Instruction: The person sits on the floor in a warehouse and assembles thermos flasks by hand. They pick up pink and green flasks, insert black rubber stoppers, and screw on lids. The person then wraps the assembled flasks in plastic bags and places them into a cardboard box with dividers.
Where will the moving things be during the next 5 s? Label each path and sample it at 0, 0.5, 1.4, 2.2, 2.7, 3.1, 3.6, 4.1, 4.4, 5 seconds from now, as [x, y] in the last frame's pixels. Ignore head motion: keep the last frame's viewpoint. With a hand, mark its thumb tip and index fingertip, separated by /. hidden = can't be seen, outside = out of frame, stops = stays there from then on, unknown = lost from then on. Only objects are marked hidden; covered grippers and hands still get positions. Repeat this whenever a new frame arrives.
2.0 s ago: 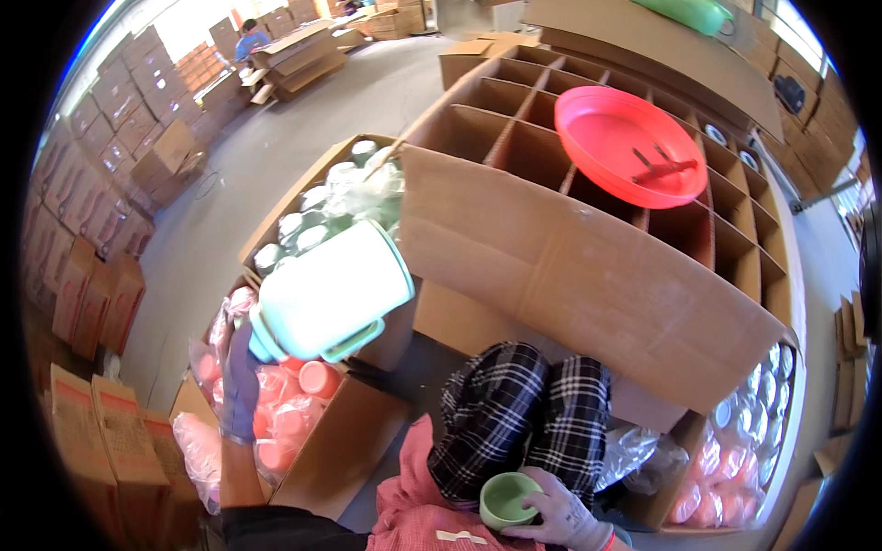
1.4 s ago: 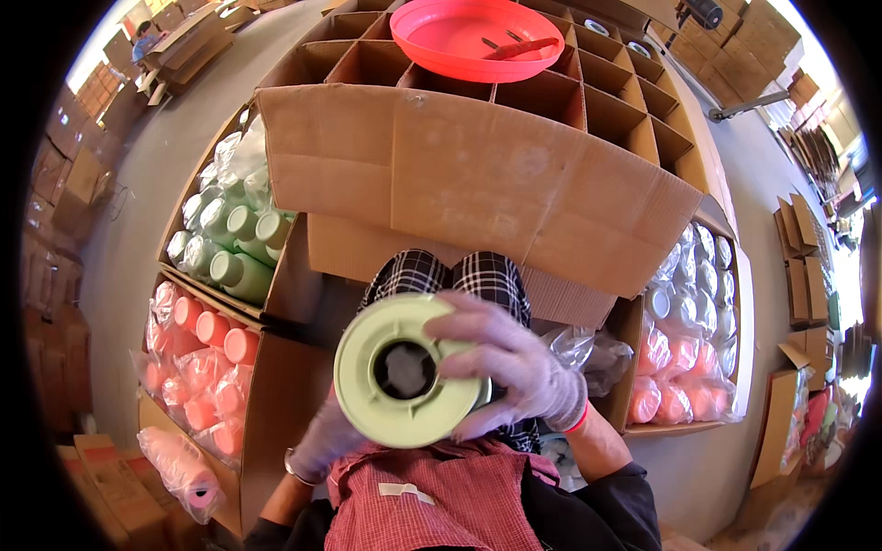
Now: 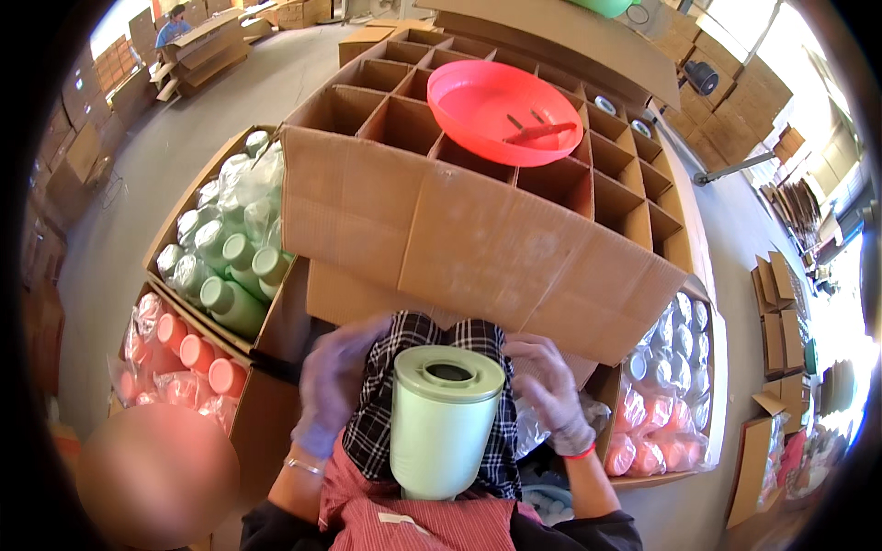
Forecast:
green thermos body: [441, 438] [455, 453] [422, 380] [468, 349] [468, 349] [468, 349] [468, 349] [468, 349] [378, 451] [356, 411]
green thermos base with black plug: [449, 372] [461, 330] [655, 222] stops
green cup lid: hidden hidden [480, 466] [489, 98] stops
silver glass liner: [641, 129] [641, 129] [641, 129] [641, 129] [639, 133] [649, 108] [542, 259] [409, 379] [405, 385] [396, 396]
left hand: [337, 338]/[377, 322] [452, 387]/[466, 309] [356, 353]/[353, 361] [431, 370]/[446, 357] [442, 358]/[450, 352] [459, 387]/[463, 384] [495, 323]/[448, 175] [398, 410]/[404, 337] [311, 427]/[324, 409] [322, 413]/[335, 396]
right hand: [508, 385]/[507, 352] [477, 382]/[500, 293] [609, 237]/[634, 195] [507, 97]/[511, 80] [630, 137]/[630, 126] [653, 112]/[661, 87] [624, 291]/[617, 262] [495, 470]/[498, 421] [456, 482]/[448, 415] [390, 439]/[394, 340]

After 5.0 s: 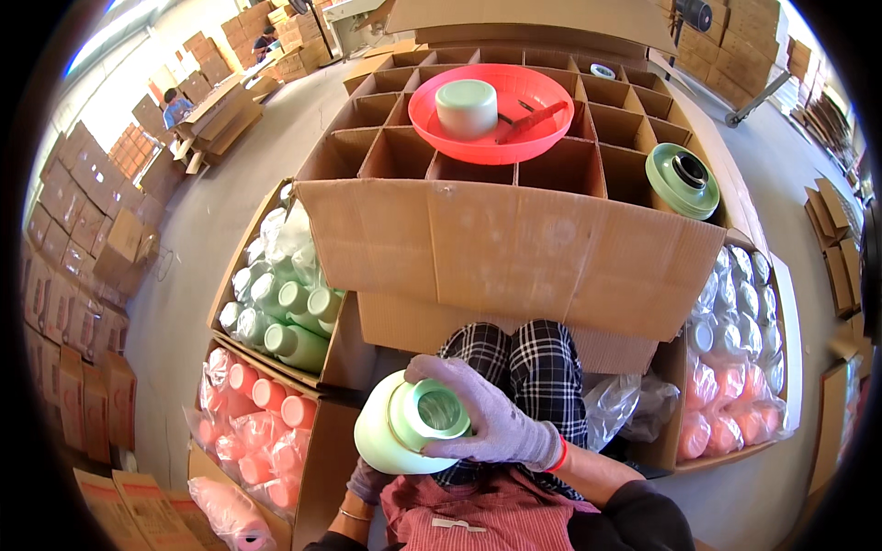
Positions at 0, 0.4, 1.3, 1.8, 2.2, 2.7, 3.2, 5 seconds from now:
green thermos body: [400, 427] [446, 402] [480, 462] [480, 462] [480, 462] [478, 473] [506, 478] [545, 402]
green thermos base with black plug: [682, 180] [682, 180] [528, 262] [517, 305] [489, 404] [498, 430] [565, 472] [590, 359]
silver glass liner: [438, 409] [450, 416] [485, 433] [485, 433] hidden hidden hidden hidden
left hand: [383, 432]/[396, 416] [410, 410]/[419, 357] [540, 346]/[533, 259] [516, 402]/[518, 319] [471, 448]/[495, 403] [484, 468]/[502, 421] [491, 443]/[498, 429] [461, 372]/[472, 349]
right hand: [425, 450]/[417, 358] [505, 459]/[509, 419] [503, 305]/[510, 239] [490, 361]/[487, 292] [537, 361]/[527, 349] [493, 410]/[477, 383] [572, 505]/[589, 461] [602, 381]/[577, 300]

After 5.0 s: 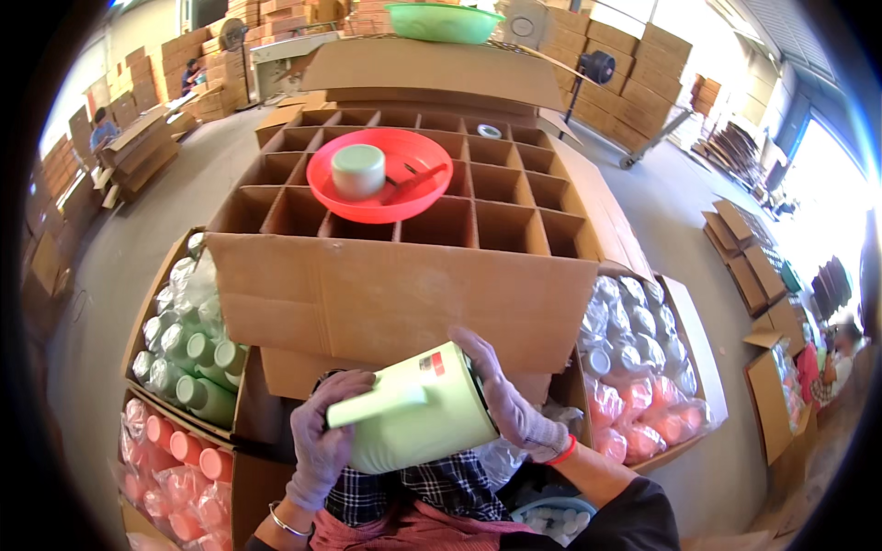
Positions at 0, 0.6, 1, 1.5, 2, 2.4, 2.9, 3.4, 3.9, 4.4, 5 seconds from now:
green thermos body: [416, 410] [283, 361] [287, 412] [304, 432] [298, 428] [312, 437] [340, 453] [286, 375] [288, 408] [289, 390] [339, 413]
green thermos base with black plug: [475, 390] [281, 291] [342, 377] [374, 411] [360, 404] [383, 422] [332, 386] hidden hidden hidden hidden
silver glass liner: hidden hidden hidden hidden hidden hidden hidden [334, 394] [337, 468] [332, 435] hidden
red-handled two-prong wrench: [415, 180] [415, 180] [424, 174] [394, 390] [400, 385] [401, 427] [441, 179] [419, 198] stops
left hand: [355, 405]/[364, 387] [237, 360]/[261, 355] [257, 380]/[277, 390] [295, 383]/[312, 389] [278, 387]/[294, 391] [282, 401]/[295, 398] [302, 461]/[303, 431] [292, 427]/[306, 413] [279, 456]/[292, 438] [275, 449]/[286, 434] [335, 469]/[352, 455]
right hand: [481, 402]/[454, 338] [405, 177]/[404, 166] [420, 195]/[426, 183] [394, 397]/[370, 389] [391, 400]/[375, 381] [388, 416]/[385, 401] [438, 195]/[448, 173] [413, 170]/[409, 146] [581, 489]/[585, 487] [529, 529]/[546, 522] [399, 459]/[426, 398]

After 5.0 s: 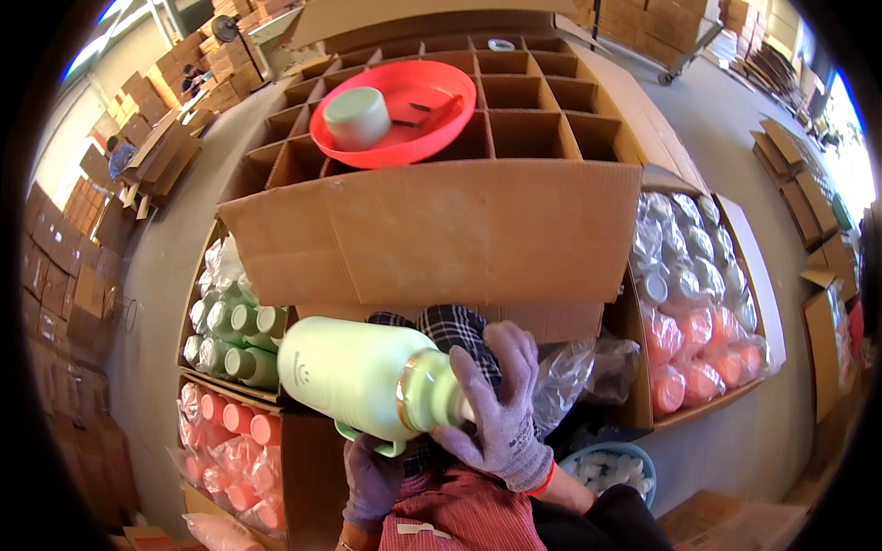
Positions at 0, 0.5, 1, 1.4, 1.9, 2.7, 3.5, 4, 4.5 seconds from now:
green thermos body: [364, 375] [339, 355] [305, 292] [297, 301] [329, 269] [449, 420] [449, 437] stops
green cup lid: [357, 117] [357, 117] [348, 97] [371, 271] [419, 306] [418, 390] stops
white stopper: [469, 408] [397, 329] [347, 266] hidden hidden hidden hidden hidden hidden
clear plastic bag: hidden hidden hidden hidden hidden hidden [213, 277] [279, 282] [274, 290]
left hand: [372, 430]/[390, 413] [351, 403]/[360, 383] [294, 354]/[304, 330] [329, 364]/[318, 340] [329, 353]/[316, 323] [332, 389]/[328, 367] [184, 316]/[195, 297] [244, 327]/[237, 296] [220, 383]/[244, 319]
right hand: [431, 423]/[457, 353] [370, 372]/[379, 305] [344, 120]/[338, 62] [357, 315]/[366, 220] [401, 356]/[414, 281] [401, 385]/[387, 377] [321, 335]/[305, 293] [338, 198]/[327, 219] [323, 370]/[294, 286]

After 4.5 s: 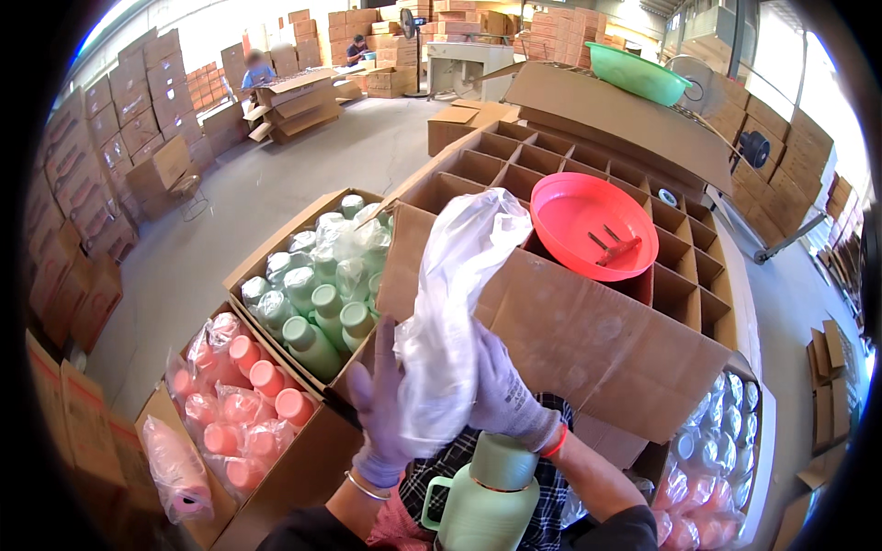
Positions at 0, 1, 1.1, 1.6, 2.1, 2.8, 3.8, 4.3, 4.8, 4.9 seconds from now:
green thermos body: [485, 515] [485, 515] [485, 515] [485, 522] [485, 521] [455, 507] [224, 388] [232, 381] [222, 380] [222, 380]
green cup lid: [503, 460] [503, 460] [503, 460] [507, 456] [506, 444] [435, 445] [198, 388] [224, 374] stops
clear plastic bag: [452, 317] [514, 405] [511, 415] [519, 454] [538, 449] [438, 493] [218, 389] [231, 379] [221, 378] [221, 378]
pink cup lid: [294, 405] [294, 405] [294, 405] [294, 405] [294, 405] [294, 405] [294, 405] [294, 405] [263, 387] [294, 397]
left hand: [359, 368]/[398, 321] [464, 517]/[464, 460] [433, 493]/[426, 450] [417, 539]/[437, 514] [450, 504]/[460, 486] [382, 497]/[405, 502] [234, 411]/[231, 412] [242, 400]/[237, 401] [285, 398]/[257, 371] [292, 401]/[275, 374]
right hand: [447, 401]/[469, 322] [546, 491]/[551, 481] [539, 508]/[541, 496] [530, 542]/[531, 529] [532, 527]/[538, 510] outside [442, 434]/[434, 414] [342, 417]/[336, 399] [332, 414]/[326, 387] [314, 419]/[308, 384]

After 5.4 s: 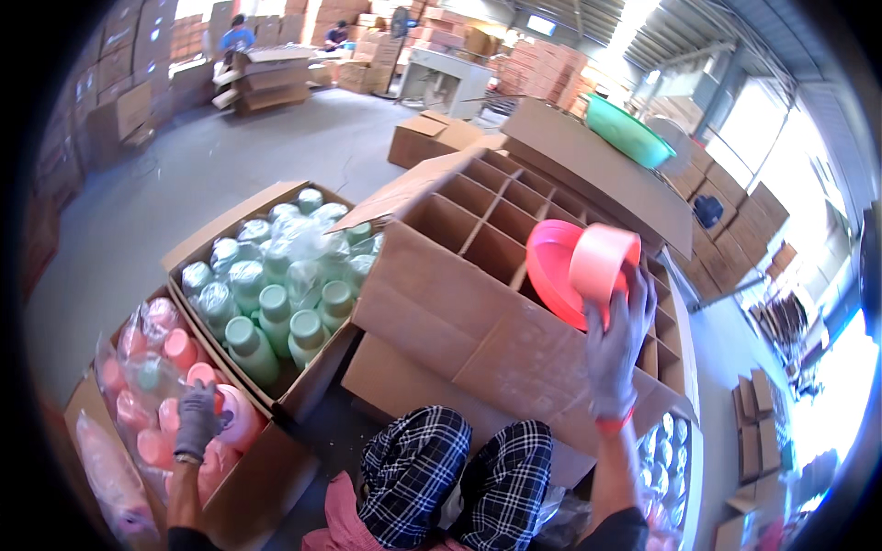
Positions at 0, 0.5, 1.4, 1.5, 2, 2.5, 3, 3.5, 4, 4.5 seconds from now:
silver glass liner: [634, 255] [634, 255] [634, 255] [634, 255] [634, 255] [634, 255] [618, 254] [684, 223] [551, 397] [492, 438]
pink thermos body: [232, 416] [522, 447] [523, 523] [545, 537] stops
pink thermos base with black plug: hidden [544, 391] [491, 489] [494, 488] [577, 425] [655, 345] stops
left hand: [223, 415]/[209, 390] [410, 508]/[407, 478] [445, 487]/[454, 443] [492, 521]/[510, 469] [555, 459]/[578, 426] [502, 287]/[496, 278] [501, 290]/[497, 283] [513, 297]/[513, 274] [465, 393]/[476, 372] [480, 413]/[480, 389]
right hand: [578, 304]/[595, 288] [575, 449]/[560, 405] [543, 497]/[541, 465] [549, 490]/[537, 454] [628, 417]/[622, 386] [638, 261]/[642, 259] [617, 252]/[619, 242] [714, 252]/[724, 235] [619, 425]/[637, 377] [551, 498]/[553, 459]

